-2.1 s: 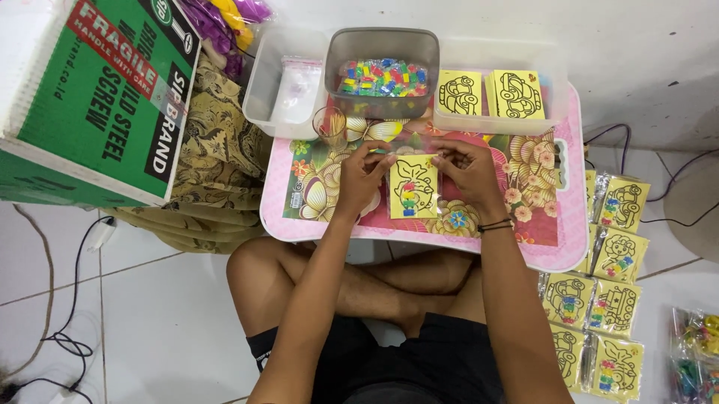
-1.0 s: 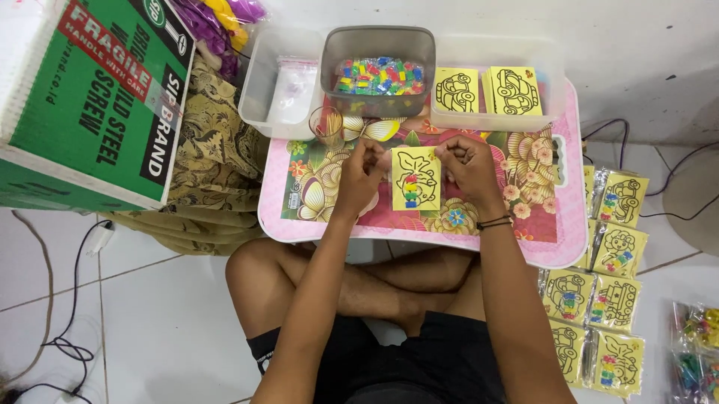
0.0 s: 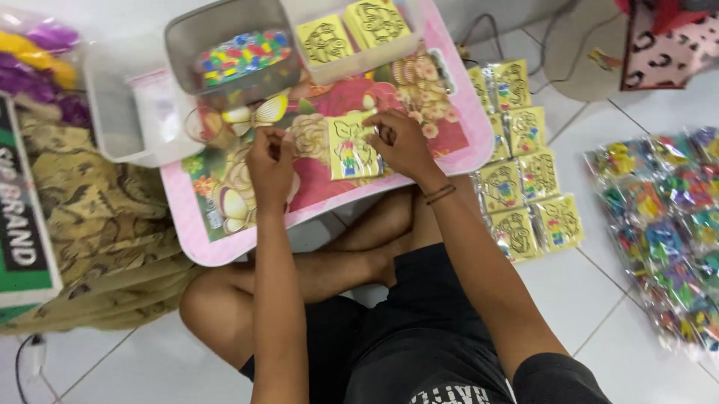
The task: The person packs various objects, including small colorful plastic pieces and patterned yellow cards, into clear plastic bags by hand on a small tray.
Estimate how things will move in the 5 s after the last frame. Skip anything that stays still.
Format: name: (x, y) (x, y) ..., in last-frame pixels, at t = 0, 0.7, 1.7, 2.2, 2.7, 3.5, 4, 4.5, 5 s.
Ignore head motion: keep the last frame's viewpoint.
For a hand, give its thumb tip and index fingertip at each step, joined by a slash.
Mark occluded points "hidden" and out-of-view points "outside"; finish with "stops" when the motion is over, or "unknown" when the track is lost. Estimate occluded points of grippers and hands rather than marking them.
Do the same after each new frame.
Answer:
bagged yellow fish card with colorful pieces: (355, 146) (581, 185) (561, 218) (555, 221) stops
clear plastic bag: hidden hidden hidden hidden hidden (170, 107) (138, 106) (260, 97) (298, 146)
left hand: (289, 138)/(285, 137) (294, 139)/(293, 140) (295, 140)/(293, 140) (299, 140)/(299, 140) (291, 144)/(288, 144) (299, 143)/(291, 132) (292, 138)/(288, 152) (240, 134)/(287, 125) (276, 128)/(269, 133)
right hand: (369, 138)/(365, 124) (604, 183)/(604, 166) (561, 213)/(566, 204) (593, 145)/(606, 130) (339, 30)/(332, 22) (173, 100)/(164, 100) (129, 93)/(127, 93) (300, 93)/(303, 90) (333, 140)/(317, 136)

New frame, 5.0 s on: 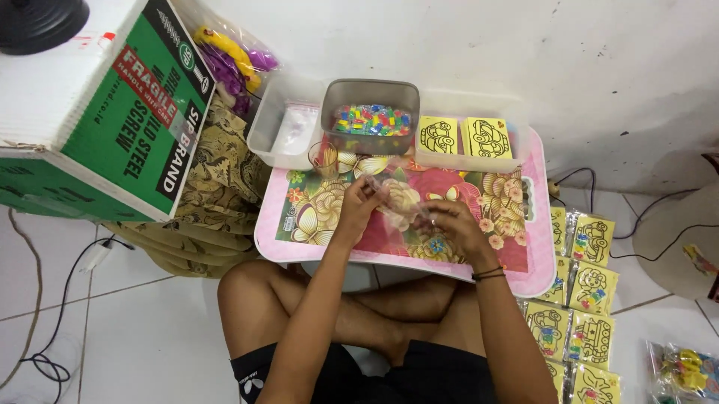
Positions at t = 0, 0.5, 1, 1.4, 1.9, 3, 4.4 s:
clear plastic bag: (399, 208) (405, 208) (406, 208) (410, 207) (407, 201) (420, 207) (420, 212)
left hand: (390, 187)/(381, 188) (406, 196)/(404, 192) (396, 206)/(396, 204) (398, 207)/(403, 207) (401, 203)/(395, 199) (404, 204)/(408, 199) (411, 209)/(407, 208)
right hand: (429, 216)/(416, 207) (426, 191)/(428, 195) (422, 198)/(425, 197) (424, 198)/(433, 197) (423, 204)/(425, 196) (441, 184)/(435, 186) (505, 142)/(500, 120)

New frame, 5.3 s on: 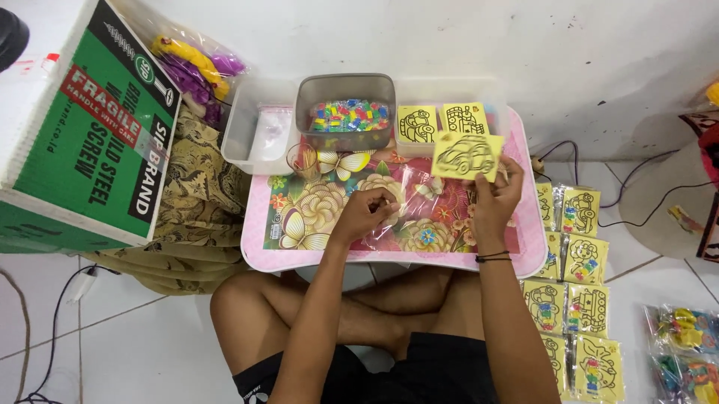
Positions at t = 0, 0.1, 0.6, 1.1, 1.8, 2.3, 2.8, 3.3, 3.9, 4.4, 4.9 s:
clear plastic bag: (407, 208) (406, 208) (400, 224) (400, 225) (403, 230) (406, 226) (408, 222) (412, 215) (407, 218) stops
yellow card with car drawing: (467, 156) (456, 162) (449, 173) (442, 181) (431, 191) (422, 203) (412, 215) (409, 216) (403, 220) stops
right hand: (477, 174)/(503, 155) (472, 178)/(492, 156) (470, 181)/(484, 157) (465, 186)/(472, 162) (455, 191)/(456, 168) (441, 195)/(442, 178) (442, 198)/(434, 191) (437, 205)/(435, 189) (435, 205)/(430, 197) (429, 214)/(427, 204) (430, 217)/(429, 204)

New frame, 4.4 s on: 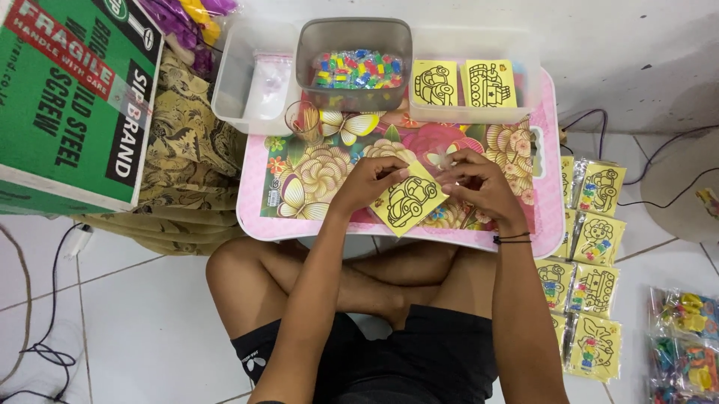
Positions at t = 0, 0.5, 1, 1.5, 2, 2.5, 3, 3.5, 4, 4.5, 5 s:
clear plastic bag: (412, 195) (412, 195) (435, 158) (426, 161) (419, 157) (395, 162) (394, 164) (413, 160) (413, 158) (415, 153) (393, 160)
yellow card with car drawing: (409, 199) (409, 197) (430, 158) (416, 161) (409, 156) (386, 163) (387, 163) (379, 170) (376, 169) (378, 165) (383, 160)
left hand: (403, 174)/(410, 173) (401, 171)/(411, 168) (400, 177)/(403, 163) (392, 165)/(396, 144) (389, 157)/(391, 139) (366, 168)/(366, 148) (367, 163)/(371, 150) (362, 165)/(368, 159) (360, 163)/(364, 162) (361, 163)/(364, 161) (367, 163)/(363, 161)
right hand: (443, 191)/(442, 179) (444, 194)/(443, 180) (465, 157)/(470, 148) (454, 169)/(455, 159) (480, 155)/(472, 166) (475, 152)/(466, 164) (421, 123)/(411, 115) (339, 127)/(328, 109) (331, 133)/(332, 127) (322, 135)/(323, 132) (479, 101)/(475, 95)

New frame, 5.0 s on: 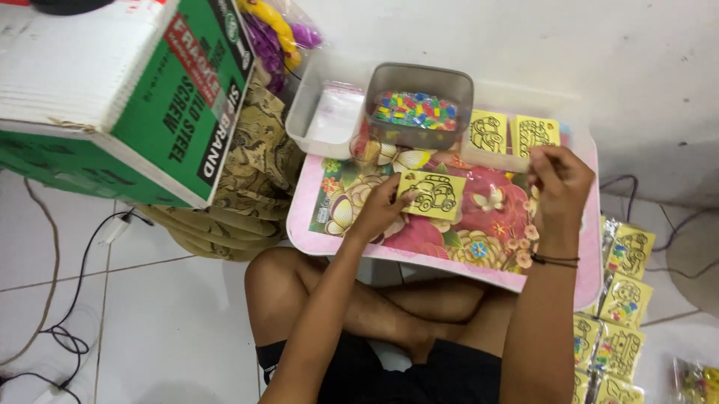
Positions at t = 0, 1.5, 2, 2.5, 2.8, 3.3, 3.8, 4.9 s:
small packet of colorful pieces: hidden hidden hidden hidden hidden (399, 103) (433, 99) (488, 202)
left hand: (416, 195)/(411, 193) (403, 188)/(407, 175) (411, 195)/(411, 178) (412, 197)/(411, 185) (413, 197)/(413, 184) (411, 195)/(413, 185) (410, 197)/(411, 183) (407, 195)/(405, 180)
right hand: (535, 155)/(532, 149) (437, 208)/(435, 201) (440, 199)/(436, 194) (444, 110)/(442, 102) (406, 124)/(405, 122) (411, 121)/(398, 99) (446, 105)/(434, 93) (509, 203)/(508, 189)

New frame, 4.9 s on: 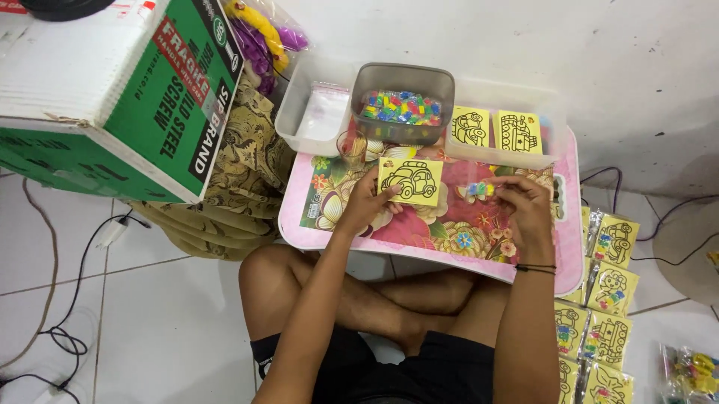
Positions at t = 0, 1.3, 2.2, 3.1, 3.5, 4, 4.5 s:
clear plastic bag: (419, 183) (418, 192) (435, 199) (420, 218) (425, 219) (425, 215) (449, 220)
yellow card with car drawing: (409, 182) (410, 190) (433, 205) (419, 220) (425, 219) (425, 215) (449, 220)
small packet of colorful pieces: (477, 191) (397, 179) (432, 221) (423, 231) (429, 230) (431, 227) (454, 232)
left hand: (397, 187)/(396, 172) (392, 181)/(397, 169) (403, 190)/(416, 191) (398, 189)/(401, 176) (403, 187)/(404, 188) (402, 192)/(396, 183) (398, 198)/(401, 188)
right hand: (498, 191)/(496, 177) (412, 181)/(426, 182) (456, 188)/(461, 193) (441, 199)/(440, 194) (446, 192)/(443, 202) (447, 198)/(446, 194) (469, 205)/(471, 199)

